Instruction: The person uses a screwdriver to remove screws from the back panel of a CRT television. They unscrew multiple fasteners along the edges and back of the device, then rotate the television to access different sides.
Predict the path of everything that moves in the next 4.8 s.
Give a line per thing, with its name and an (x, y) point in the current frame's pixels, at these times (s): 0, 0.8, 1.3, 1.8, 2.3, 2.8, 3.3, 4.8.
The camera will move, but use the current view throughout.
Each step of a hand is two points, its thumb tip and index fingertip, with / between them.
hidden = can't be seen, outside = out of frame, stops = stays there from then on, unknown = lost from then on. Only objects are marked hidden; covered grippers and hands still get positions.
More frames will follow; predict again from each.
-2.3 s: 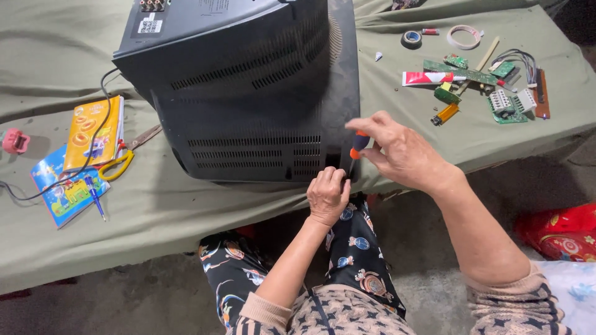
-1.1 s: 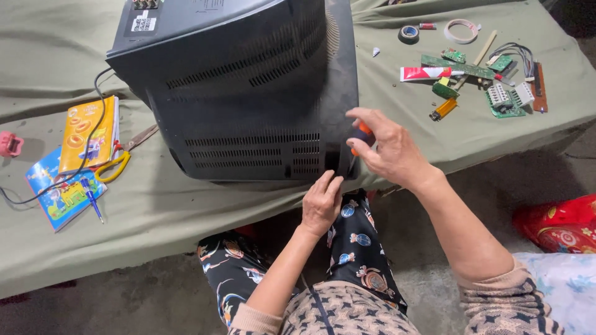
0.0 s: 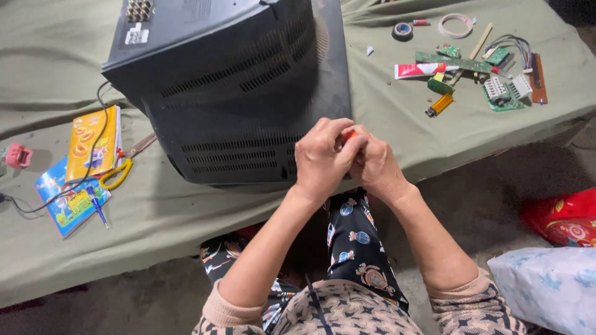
left hand: (364, 136)/(352, 127) (360, 144)/(362, 138) (359, 144)/(365, 134) (354, 141)/(367, 133) (352, 139)/(366, 134) (357, 140)/(367, 131) (357, 139)/(363, 128) (355, 142)/(358, 131)
right hand: (342, 149)/(339, 141) (352, 157)/(354, 163) (352, 158)/(348, 154) (351, 155)/(345, 146) (344, 156)/(339, 141) (348, 150)/(348, 144) (345, 151)/(347, 143) (344, 154)/(344, 151)

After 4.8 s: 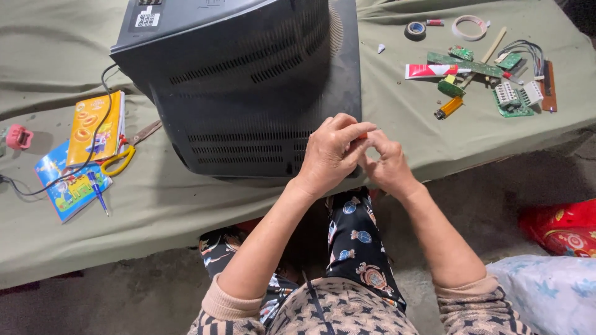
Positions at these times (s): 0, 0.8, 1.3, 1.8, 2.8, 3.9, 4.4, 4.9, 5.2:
screwdriver with blue and orange handle: (362, 140) (360, 139) (358, 139) (359, 141) (370, 159) (398, 121) (389, 108) stops
dark gray CRT television: (249, 81) (249, 81) (249, 81) (249, 81) (249, 81) (273, 99) (259, 92) (287, 86) (288, 89)
left hand: (368, 141)/(372, 130) (364, 140)/(376, 130) (363, 141)/(372, 123) (366, 143)/(367, 126) (366, 160)/(375, 139) (170, 150)/(173, 143) (167, 170)/(182, 156) (173, 162)/(182, 152) (175, 168)/(182, 155)
right hand: (354, 153)/(354, 149) (353, 155)/(352, 143) (351, 154)/(350, 144) (345, 155)/(349, 143) (359, 154)/(362, 166) (389, 117)/(396, 107) (368, 98)/(364, 97) (347, 136)/(347, 126) (355, 152)/(358, 138)

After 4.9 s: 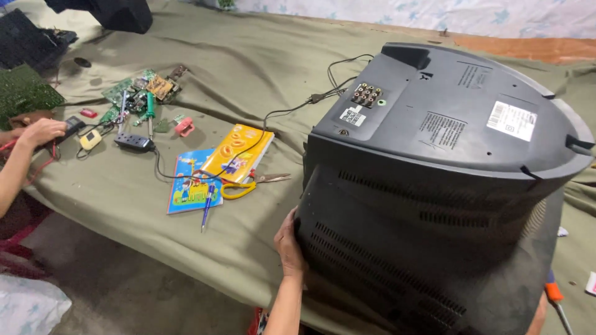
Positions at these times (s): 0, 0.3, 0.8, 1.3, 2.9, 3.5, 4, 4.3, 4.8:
dark gray CRT television: (438, 194) (432, 192) (397, 193) (408, 193) (408, 184) (422, 184) (422, 185) (420, 182) (422, 174)
left hand: (290, 214)/(300, 206) (286, 217)/(296, 205) (272, 204)/(282, 195) (295, 221)/(291, 205) (279, 225)/(280, 210) (286, 206)/(281, 196) (286, 208)/(278, 198) (283, 205)/(282, 197) (281, 200)/(278, 192)
right hand: (465, 265)/(469, 253) (463, 285)/(473, 271) (487, 289)/(504, 271) (574, 172)/(554, 165) (569, 171)/(531, 177) (545, 72)/(493, 72) (503, 69)/(479, 54) (493, 60)/(470, 45) (515, 63)/(495, 56)

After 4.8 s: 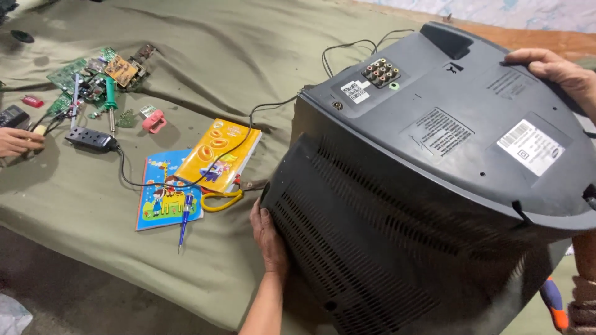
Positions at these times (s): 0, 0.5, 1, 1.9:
dark gray CRT television: (424, 191) (417, 198) (384, 188) (423, 192)
left hand: (261, 207)/(258, 195) (265, 208)/(265, 194) (291, 232)/(275, 215) (287, 217)/(273, 200)
right hand: (530, 73)/(507, 62) (537, 87)/(516, 67) (568, 201)/(545, 201) (564, 221)/(568, 229)

